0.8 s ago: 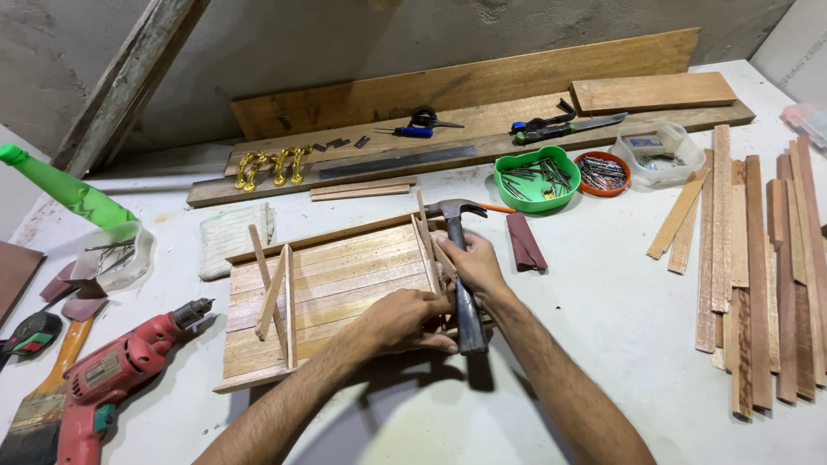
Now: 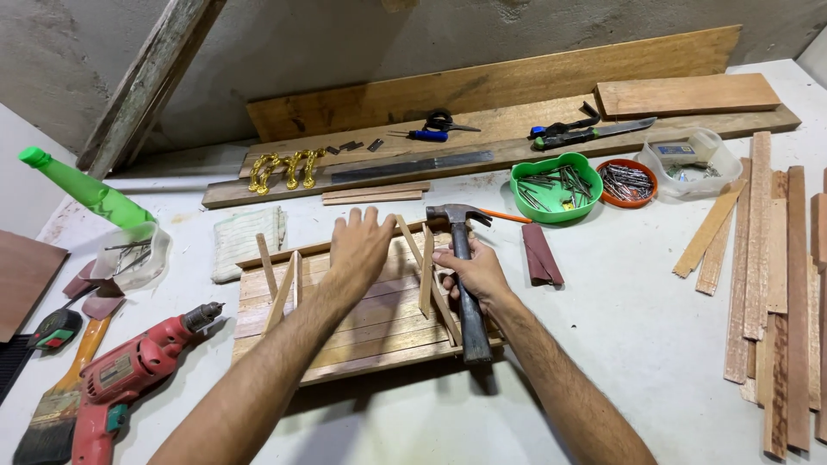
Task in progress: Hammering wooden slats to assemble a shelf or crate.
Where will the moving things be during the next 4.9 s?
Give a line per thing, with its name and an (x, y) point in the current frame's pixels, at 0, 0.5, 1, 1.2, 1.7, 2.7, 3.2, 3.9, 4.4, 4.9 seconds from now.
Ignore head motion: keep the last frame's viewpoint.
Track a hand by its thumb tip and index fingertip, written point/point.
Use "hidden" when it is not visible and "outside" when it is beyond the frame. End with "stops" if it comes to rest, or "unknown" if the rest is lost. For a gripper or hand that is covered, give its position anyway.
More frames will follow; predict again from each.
claw hammer with black handle: (465, 275) (473, 280) (492, 281) (492, 294) (488, 294) (497, 302) (540, 260) (508, 218) (586, 254) (609, 304)
wooden slat shelf with crossed legs: (355, 304) (369, 306) (370, 310) (370, 313) (364, 319) (370, 322) (373, 319) (368, 317) stops
left hand: (371, 247)/(381, 220) (421, 241)/(437, 235) (416, 230)/(434, 235) (421, 234)/(433, 241) (421, 233)/(431, 236) (419, 233)/(434, 234) (416, 233)/(431, 236) (419, 235)/(421, 236) (414, 237)/(430, 233) (440, 355)/(424, 313)
right hand: (435, 256)/(445, 250) (442, 256)/(450, 252) (476, 248)/(470, 255) (481, 255)/(472, 267) (483, 254)/(474, 267) (492, 258)/(485, 272) (514, 266)/(499, 240) (500, 244)/(468, 240) (547, 264)/(540, 234) (570, 298)/(575, 271)

